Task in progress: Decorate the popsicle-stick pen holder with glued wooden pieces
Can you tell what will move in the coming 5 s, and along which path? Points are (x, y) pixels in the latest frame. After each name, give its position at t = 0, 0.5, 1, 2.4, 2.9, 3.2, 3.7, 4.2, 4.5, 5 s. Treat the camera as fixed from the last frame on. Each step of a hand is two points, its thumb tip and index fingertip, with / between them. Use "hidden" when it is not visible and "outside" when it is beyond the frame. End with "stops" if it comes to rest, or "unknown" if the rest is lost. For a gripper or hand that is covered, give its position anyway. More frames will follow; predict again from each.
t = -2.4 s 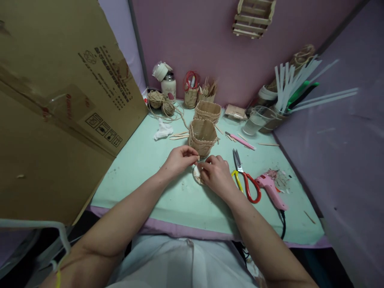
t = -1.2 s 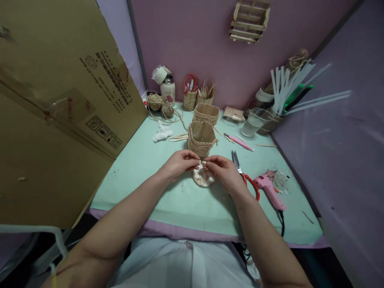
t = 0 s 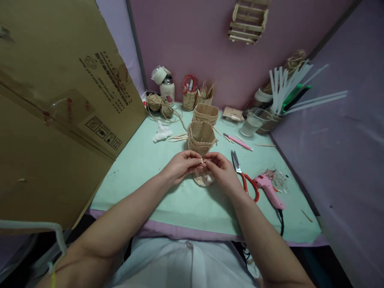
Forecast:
small pale wooden decoration: (203, 162) (204, 162) (204, 163) (196, 158) (196, 157) (196, 157) (200, 161) (202, 163) stops
right hand: (205, 160)/(205, 157) (206, 161)/(206, 163) (206, 162)/(205, 165) (199, 173)/(196, 179) (198, 172)/(198, 174) (201, 167)/(199, 171) (205, 162)/(206, 162) (205, 162)/(204, 162) stops

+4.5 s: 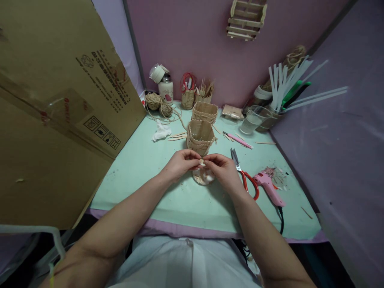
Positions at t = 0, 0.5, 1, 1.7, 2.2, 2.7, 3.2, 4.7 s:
pink hot glue gun: (266, 182) (266, 182) (266, 182) (266, 182) (266, 182) (266, 182) (271, 179) (240, 188)
right hand: (204, 161)/(203, 160) (203, 161)/(202, 159) (203, 162)/(203, 159) (204, 161)/(204, 159) (224, 175)/(223, 173) (248, 179)/(243, 174) (266, 180)/(271, 179) (242, 193)/(225, 192)

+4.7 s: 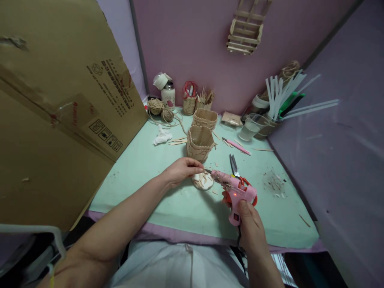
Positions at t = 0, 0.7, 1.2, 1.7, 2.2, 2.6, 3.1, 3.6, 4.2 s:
pink hot glue gun: (238, 193) (238, 193) (252, 192) (265, 187) stops
right hand: (240, 199)/(223, 197) (238, 199)/(224, 201) (252, 200)/(243, 196) (245, 188)/(242, 186) (217, 189)/(214, 193) (206, 165)/(205, 167) stops

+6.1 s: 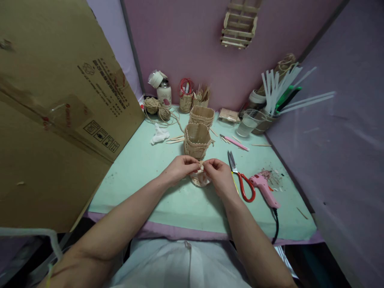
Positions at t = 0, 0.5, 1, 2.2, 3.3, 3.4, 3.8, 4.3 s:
right hand: (204, 163)/(204, 167) (206, 165)/(204, 165) (206, 170)/(204, 171) (205, 165)/(205, 167) (204, 163)/(205, 161) (204, 163)/(205, 163) (206, 165)/(204, 168) (213, 163)/(211, 166)

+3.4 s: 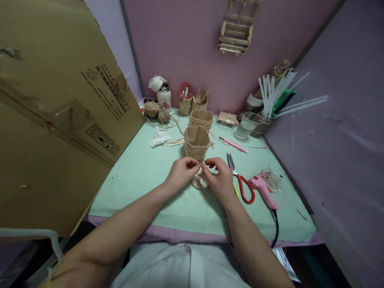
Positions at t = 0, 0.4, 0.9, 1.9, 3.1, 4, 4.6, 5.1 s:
right hand: (204, 165)/(205, 165) (205, 167)/(204, 170) (213, 165)/(210, 169) (207, 167)/(205, 171) (206, 165)/(204, 166) (211, 161)/(209, 166) (206, 162)/(207, 164) (208, 161)/(207, 163)

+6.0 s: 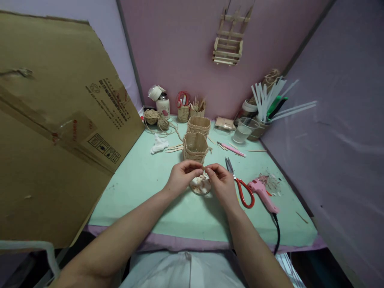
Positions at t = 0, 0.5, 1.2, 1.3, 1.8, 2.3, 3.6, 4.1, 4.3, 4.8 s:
pink hot glue gun: (260, 188) (260, 188) (260, 188) (260, 188) (260, 190) (273, 188) (236, 192) (236, 192) (236, 191) (234, 196)
small pale wooden decoration: (204, 170) (206, 172) (204, 169) (203, 167) (197, 165) (196, 169) (198, 173) stops
left hand: (204, 171)/(201, 167) (207, 175)/(204, 167) (206, 170)/(203, 165) (204, 168)/(202, 164) (198, 166)/(196, 161) (196, 169)/(194, 165) (198, 173)/(196, 169) stops
right hand: (208, 168)/(206, 170) (210, 171)/(208, 172) (222, 174)/(224, 169) (237, 174)/(239, 176) (255, 193)/(264, 188) (270, 195)/(258, 192) (238, 201)/(229, 207) (239, 201)/(228, 206) (238, 201)/(226, 205) (237, 205)/(228, 208)

